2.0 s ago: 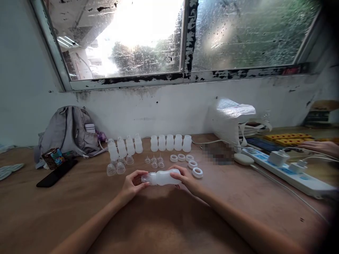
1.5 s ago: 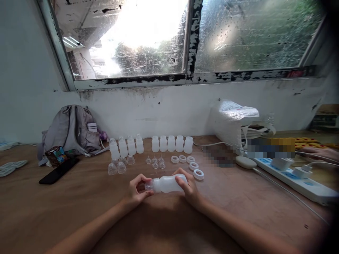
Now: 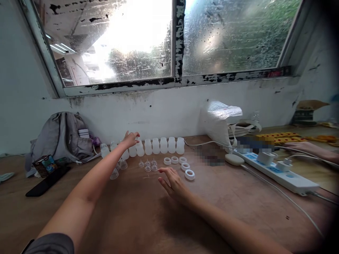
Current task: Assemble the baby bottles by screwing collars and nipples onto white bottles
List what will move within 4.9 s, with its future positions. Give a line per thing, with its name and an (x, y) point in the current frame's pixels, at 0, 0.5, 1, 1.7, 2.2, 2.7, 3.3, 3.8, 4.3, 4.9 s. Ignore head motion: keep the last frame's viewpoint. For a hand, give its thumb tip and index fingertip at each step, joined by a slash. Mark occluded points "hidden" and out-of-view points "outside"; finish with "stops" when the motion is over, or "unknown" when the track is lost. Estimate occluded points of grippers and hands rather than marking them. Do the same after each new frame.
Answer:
white screw collar ring: (167, 161) (167, 161) (167, 161) (167, 161) (166, 175) (154, 178) (148, 186) (146, 191) (147, 190) (143, 187)
clear silicone nipple: (148, 168) (148, 168) (148, 168) (147, 168) (149, 180) (150, 186) (148, 186) (146, 191) (146, 190) (144, 187)
left hand: (139, 141)/(139, 137) (140, 140)/(140, 136) (131, 158)/(130, 155) (152, 177)/(153, 169) (150, 194)/(153, 182) (147, 190)/(150, 190) (152, 202)/(148, 178) (150, 200)/(151, 187) (151, 198)/(148, 186) (143, 192)/(145, 183)
right hand: (162, 179)/(158, 172) (161, 180)/(158, 174) (160, 182)/(157, 176) (165, 171)/(165, 164) (164, 177)/(163, 171) (155, 185)/(153, 172) (153, 185)/(153, 186) (152, 190)/(149, 192) (152, 191)/(151, 194) (149, 190)/(150, 200)

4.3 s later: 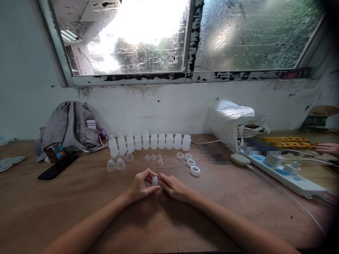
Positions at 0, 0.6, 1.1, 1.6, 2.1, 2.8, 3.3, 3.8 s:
white screw collar ring: (155, 181) (153, 179) (153, 180) (156, 181) (157, 180) (160, 173) (163, 171) (167, 169)
clear silicone nipple: (154, 181) (153, 179) (154, 181) (158, 181) (160, 180) (163, 173) (167, 170) (171, 170)
left hand: (160, 189)/(157, 178) (153, 183)/(154, 175) (153, 183)/(154, 175) (159, 191)/(157, 175) (159, 185)/(159, 177) (140, 164)/(140, 158) (133, 158)/(133, 154) (158, 138)/(155, 137)
right hand: (160, 182)/(159, 185) (158, 182)/(159, 191) (159, 183)/(162, 192) (160, 180)/(161, 185) (162, 186)/(160, 181) (167, 176)/(162, 171) (169, 174)/(167, 169) (173, 172)/(170, 167)

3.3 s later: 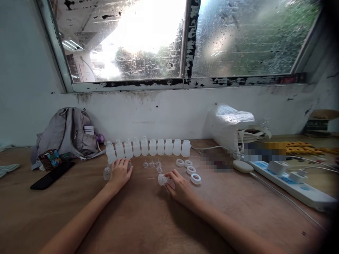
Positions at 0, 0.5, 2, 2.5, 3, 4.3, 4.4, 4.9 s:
white baby bottle body: (153, 147) (154, 149) hidden (159, 178) (159, 181) (157, 184) stops
white screw collar ring: (162, 180) (166, 179) hidden (170, 174) (168, 176) (167, 181) (167, 182) (169, 183)
clear silicone nipple: (165, 180) (169, 179) hidden (174, 173) (173, 175) (171, 181) stops
left hand: (131, 165)/(131, 161) (157, 144)/(154, 143) unknown

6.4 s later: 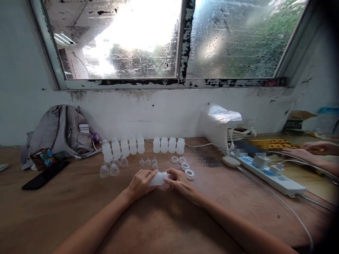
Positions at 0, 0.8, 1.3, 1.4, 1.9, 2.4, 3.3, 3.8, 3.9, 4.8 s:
white baby bottle body: (156, 179) (158, 173) (162, 173) (162, 173) (163, 168) (164, 169) (160, 175) (163, 180) (164, 182) (160, 163)
white screw collar ring: (165, 177) (158, 165) (162, 162) (162, 162) (161, 157) (152, 161) (148, 173) (148, 177) (148, 178) (154, 151)
clear silicone nipple: hidden (158, 161) (162, 158) (162, 158) (161, 154) (148, 158) (143, 172) (144, 176) (144, 177) (152, 146)
clear dome cap: (124, 162) (124, 162) (126, 162) (127, 162) (129, 161) (137, 161) (141, 171) (143, 176) (144, 177) (151, 145)
left hand: (158, 186)/(158, 171) (160, 183)/(159, 168) (141, 168)/(141, 157) (134, 165)/(132, 155) (133, 164)/(135, 157) (131, 158)/(136, 162) (138, 161)/(137, 175) (139, 164)/(140, 178) (139, 165)/(141, 179) (152, 149)/(150, 147)
right hand: (165, 179)/(164, 176) (160, 181)/(160, 179) (161, 180)/(163, 174) (161, 181)/(163, 174) (162, 179)/(164, 168) (167, 172)/(168, 167) (166, 175)/(163, 171) (169, 183)/(166, 176) (170, 187)/(167, 177) (163, 176)/(165, 164)

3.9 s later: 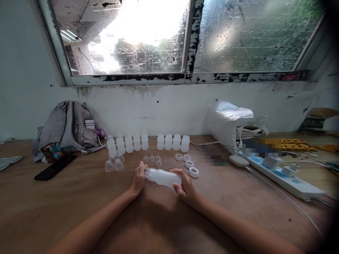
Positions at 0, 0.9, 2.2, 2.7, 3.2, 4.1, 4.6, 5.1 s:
white baby bottle body: (168, 179) (164, 161) (153, 142) stops
white screw collar ring: (152, 174) (158, 147) (153, 136) stops
white screw collar ring: (194, 171) (194, 171) (194, 171) (185, 169) (169, 172) (164, 173) (165, 176) (166, 179)
clear silicone nipple: (148, 173) (156, 143) (153, 133) stops
clear silicone nipple: (158, 163) (158, 163) (158, 163) (159, 163) (160, 174) (162, 173) (164, 177) (165, 179)
clear dome cap: (147, 173) (155, 142) (153, 133) stops
left hand: (143, 161)/(145, 175) (156, 146)/(154, 144) (159, 145)/(159, 141) (163, 169)/(165, 165) (162, 185)/(166, 179) (162, 183)/(165, 174) (161, 180)/(165, 171) (162, 190)/(167, 173)
right hand: (173, 184)/(171, 174) (167, 173)/(169, 161) (171, 175)/(168, 167) (184, 172)/(181, 166) (171, 175)/(167, 172) (164, 180)/(160, 166) (167, 177)/(162, 170) (168, 179)/(165, 173)

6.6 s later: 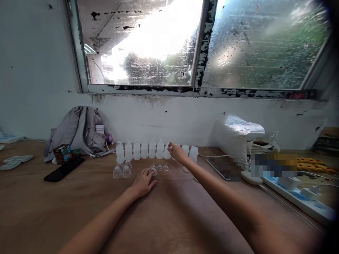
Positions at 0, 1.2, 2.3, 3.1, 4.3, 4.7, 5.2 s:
white baby bottle body: (167, 151) (166, 176) (167, 179) (169, 178) (176, 182) (176, 177) (179, 172)
white screw collar ring: (153, 171) (153, 172) (156, 173) (157, 174) (164, 181) (164, 174) (168, 167)
clear silicone nipple: (153, 168) (150, 173) (152, 173) (153, 173) (160, 180) (159, 173) (163, 165)
clear dome cap: (127, 171) (127, 171) (127, 171) (127, 171) (127, 171) (128, 172) (150, 172)
left hand: (156, 182)/(157, 173) (151, 166)/(151, 171) (154, 171)/(154, 171) (156, 171)/(155, 168) (166, 184)/(165, 180) (124, 173)/(130, 166) (149, 171)/(147, 177)
right hand: (169, 149)/(168, 147) (168, 183)/(167, 169) (168, 186)/(168, 171) (171, 177)/(170, 173) (175, 173)/(175, 181) (178, 169)/(176, 177) (182, 166)/(180, 171)

